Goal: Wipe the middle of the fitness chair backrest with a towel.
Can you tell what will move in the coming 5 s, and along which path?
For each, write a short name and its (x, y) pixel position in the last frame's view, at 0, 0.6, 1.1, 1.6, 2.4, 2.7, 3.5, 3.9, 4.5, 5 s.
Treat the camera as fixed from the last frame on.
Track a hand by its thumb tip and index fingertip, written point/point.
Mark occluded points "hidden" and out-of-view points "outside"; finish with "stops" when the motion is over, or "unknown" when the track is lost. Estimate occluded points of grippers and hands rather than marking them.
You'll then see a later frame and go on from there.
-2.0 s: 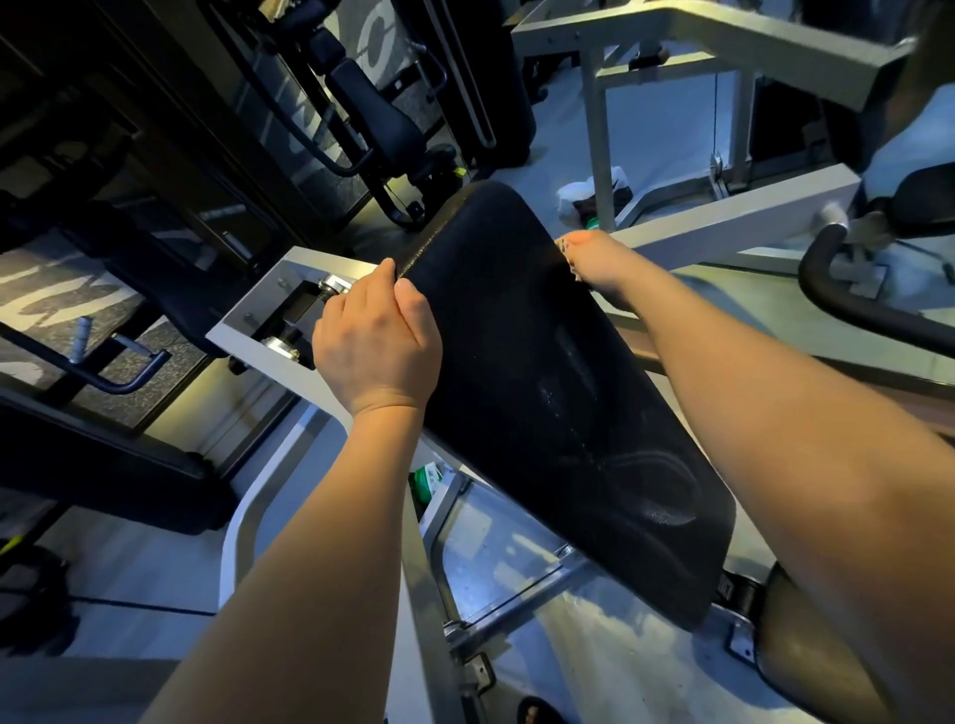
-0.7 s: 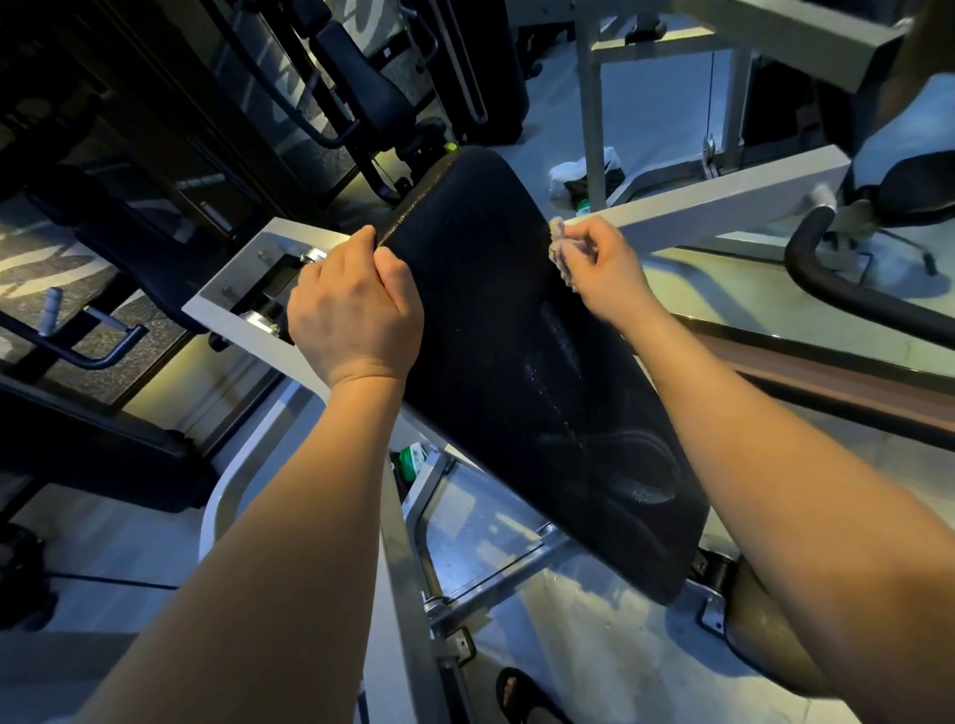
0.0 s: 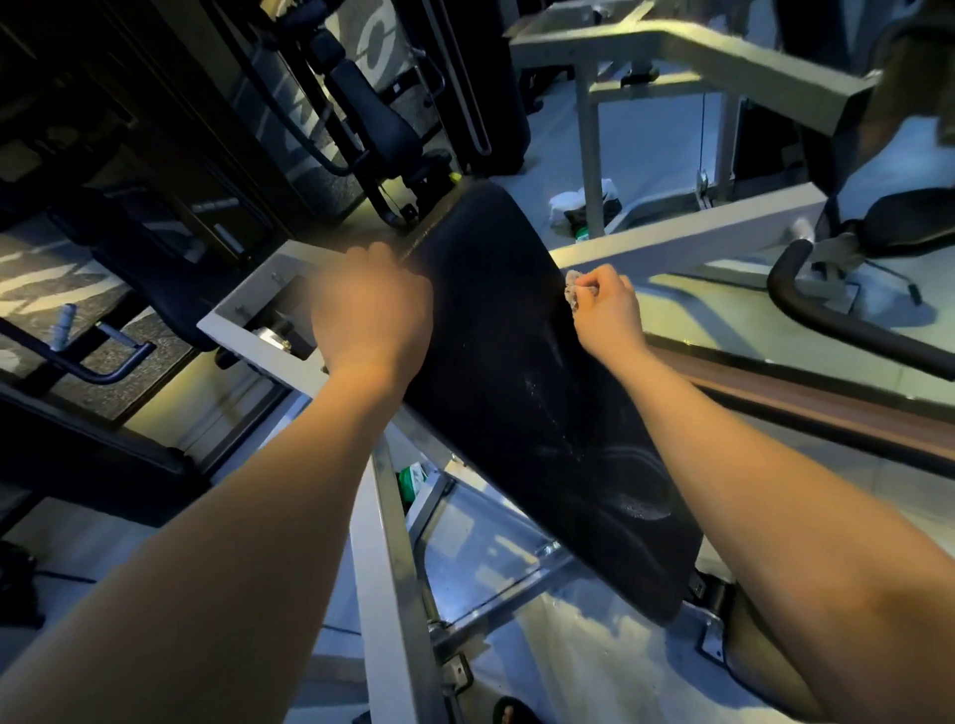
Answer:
small grey towel: (571, 290) (595, 316) (591, 312) (603, 330) (570, 295) (568, 295) (563, 360) (573, 373) (536, 341) (538, 334)
left hand: (403, 270)/(382, 275) (477, 201)/(439, 208) stops
right hand: (589, 293)/(580, 293) (603, 314)/(591, 321) (592, 317)/(583, 325) (596, 338)/(585, 350) (578, 304)/(574, 312) (581, 298)/(574, 307) (575, 351)/(578, 353) (579, 368)/(584, 370) (549, 334)/(551, 335) (552, 331)/(550, 333)

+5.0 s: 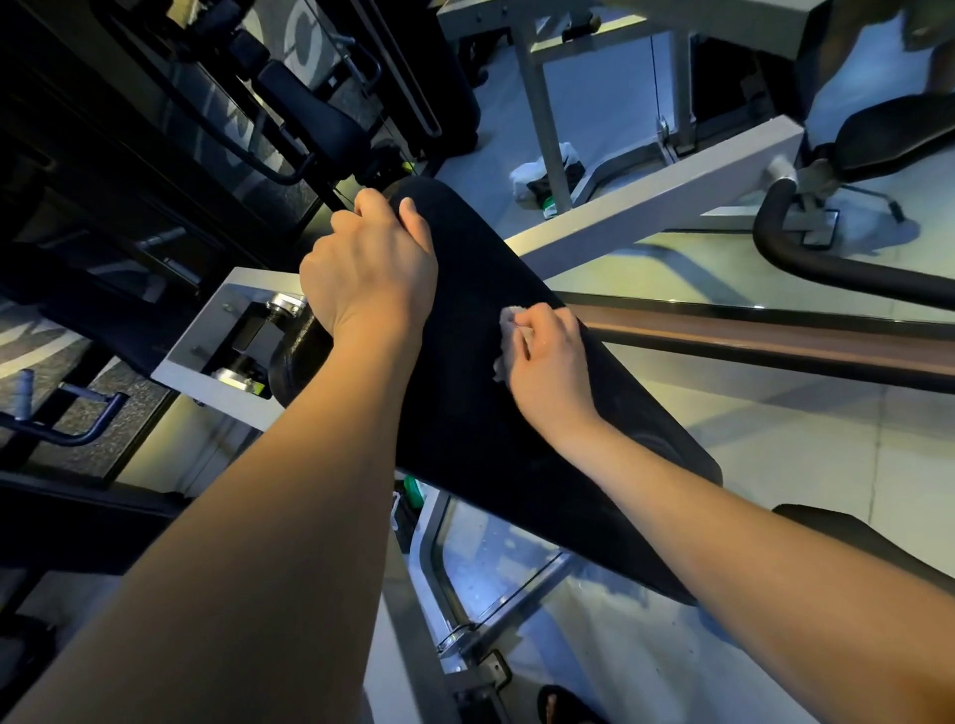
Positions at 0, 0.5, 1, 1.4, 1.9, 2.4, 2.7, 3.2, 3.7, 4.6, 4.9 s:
small grey towel: (509, 337) (584, 391) (481, 296) (481, 293) (416, 183) (389, 188) (331, 261) (377, 341) (428, 433) (461, 445) (518, 364)
left hand: (407, 199)/(368, 216) (402, 199)/(371, 224) (313, 284)/(309, 276) (306, 297)/(307, 276) (295, 304)/(308, 277) (286, 306)/(311, 281) (285, 304)/(324, 301) (288, 309)/(323, 306) (302, 309)/(313, 285) (321, 306)/(308, 291) (319, 306)/(308, 291)
right hand: (523, 331)/(522, 333) (586, 398)/(576, 397) (502, 300)/(486, 288) (473, 314)/(489, 290) (435, 198)/(425, 159) (410, 199)/(394, 178) (355, 263)/(331, 246) (410, 346)/(374, 321) (438, 441)/(418, 428) (484, 454)/(466, 433) (530, 384)/(518, 361)

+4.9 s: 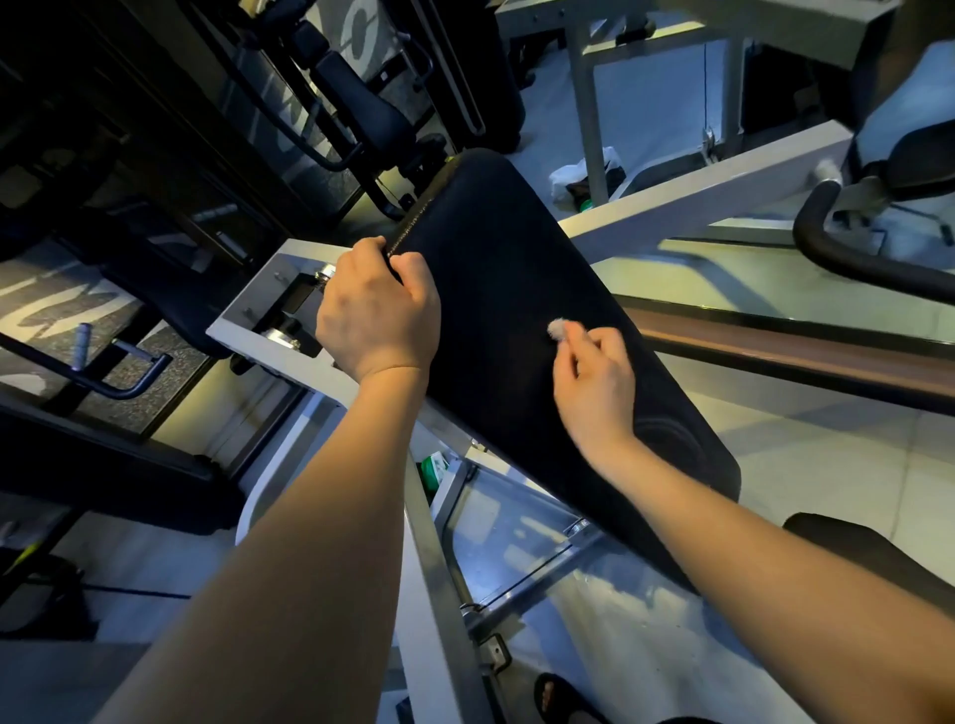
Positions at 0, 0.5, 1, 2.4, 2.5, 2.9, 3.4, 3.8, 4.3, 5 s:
small grey towel: (558, 330) (532, 375) (553, 386) (559, 393) (563, 386) (550, 370) (532, 346) (617, 319) (586, 326) (515, 393)
right hand: (568, 349)/(558, 327) (542, 387)/(550, 387) (560, 392)/(565, 390) (568, 391)/(582, 396) (575, 380)/(586, 386) (704, 331)/(716, 339) (536, 351)/(543, 347) (623, 320)/(627, 334) (595, 327)/(598, 334) (529, 410)/(523, 398)

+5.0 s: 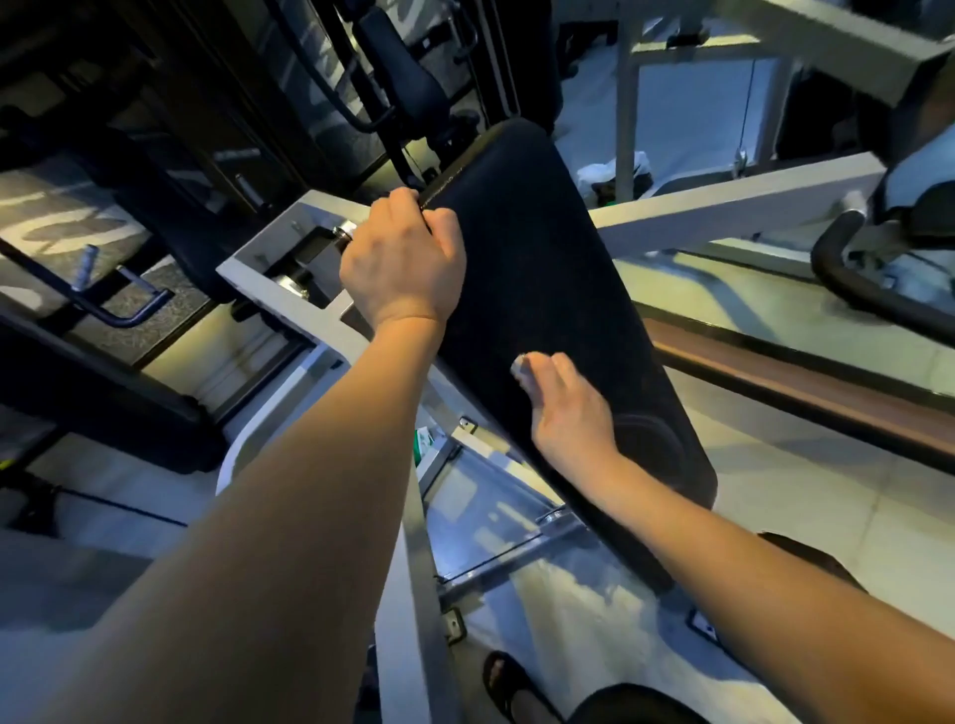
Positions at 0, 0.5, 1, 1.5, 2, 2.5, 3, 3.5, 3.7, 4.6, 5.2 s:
small grey towel: (519, 367) (505, 292) (429, 348) (479, 405) (485, 419) (534, 501) (511, 498) (503, 481) (500, 467) (508, 518) (443, 391)
left hand: (424, 205)/(409, 204) (392, 234)/(390, 212) (364, 324)/(369, 257) (365, 343)/(367, 262) (442, 482)/(451, 455) (548, 494)/(528, 477) (481, 500)/(501, 491) (464, 478)/(463, 479) (464, 470)/(481, 462) (476, 496)/(486, 491) (426, 389)/(427, 381)
right hand: (530, 386)/(526, 373) (508, 309)/(511, 283) (448, 348)/(427, 338) (499, 413)/(478, 408) (509, 432)/(488, 429) (543, 478)/(542, 491) (520, 469)/(550, 490) (516, 454)/(515, 468) (492, 425)/(495, 438) (509, 496)/(509, 489) (443, 390)/(451, 391)

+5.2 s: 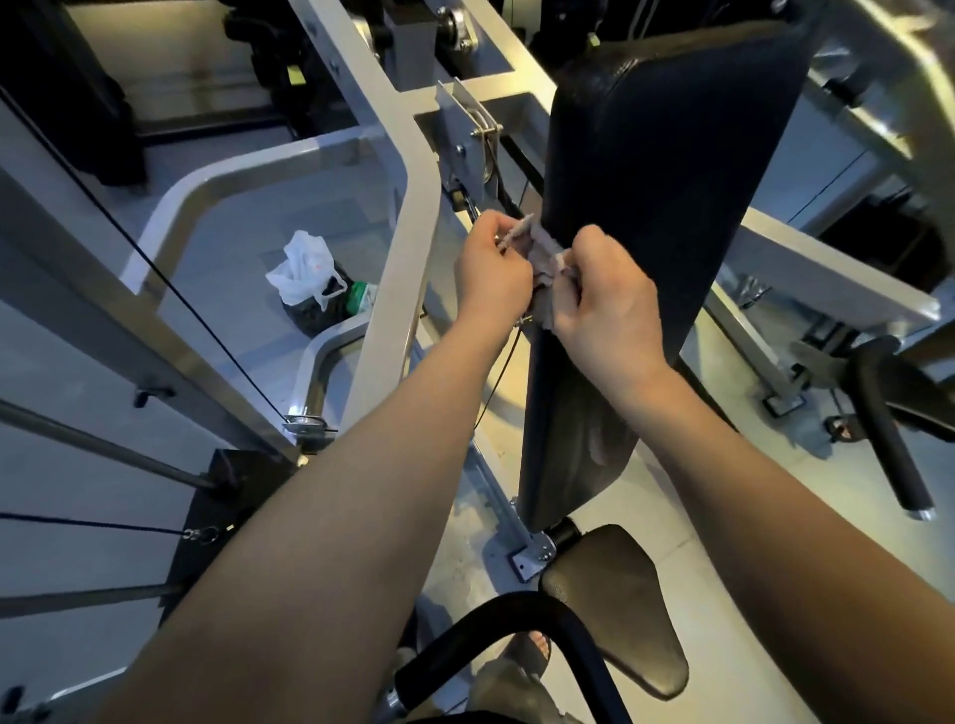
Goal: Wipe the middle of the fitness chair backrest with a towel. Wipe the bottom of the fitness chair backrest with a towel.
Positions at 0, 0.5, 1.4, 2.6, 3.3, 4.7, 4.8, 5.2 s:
small grey towel: (543, 269) (532, 316) (532, 418) (570, 409) (613, 384) (764, 503) (780, 477) (798, 369)
left hand: (512, 255)/(523, 247) (512, 311)/(511, 294) (514, 411)/(516, 405) (550, 403)/(551, 400) (597, 381)/(599, 381) (728, 509)/(763, 501) (753, 484)/(774, 468) (756, 375)/(738, 344)
right hand: (559, 268)/(569, 274) (562, 328)/(574, 334) (551, 443)/(556, 440) (589, 406)/(598, 411) (629, 382)/(639, 390) (769, 495)/(757, 468) (782, 462)/(766, 434) (796, 358)/(803, 347)

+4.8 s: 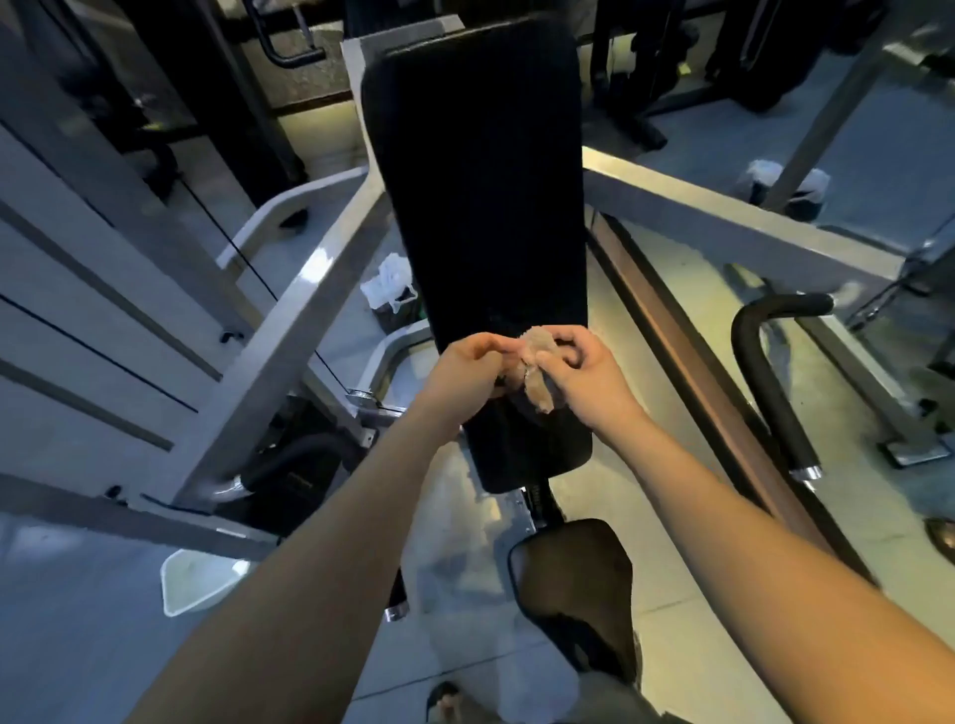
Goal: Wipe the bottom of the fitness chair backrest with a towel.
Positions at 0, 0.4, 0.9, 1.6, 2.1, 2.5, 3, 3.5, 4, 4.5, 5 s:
small grey towel: (537, 366) (631, 301) (589, 214) (592, 322) (598, 295) (597, 320) (587, 182) (558, 163) (551, 256) (527, 234) (509, 266)
left hand: (500, 363)/(523, 353) (546, 290)/(543, 268) (546, 243)/(523, 145) (537, 241)/(517, 148) (536, 242)/(517, 147) (537, 242)/(517, 147) (541, 241)/(518, 147) (517, 238)/(510, 156) (453, 327)/(439, 315) (433, 341)/(428, 345) (438, 352)/(463, 369)
right hand: (537, 353)/(538, 333) (632, 292)/(633, 280) (599, 226)/(578, 206) (607, 333)/(587, 324) (608, 307)/(589, 302) (610, 332)/(591, 328) (590, 222)/(579, 184) (569, 195)/(549, 167) (560, 279)/(544, 265) (539, 253)/(534, 230) (524, 284)/(515, 261)

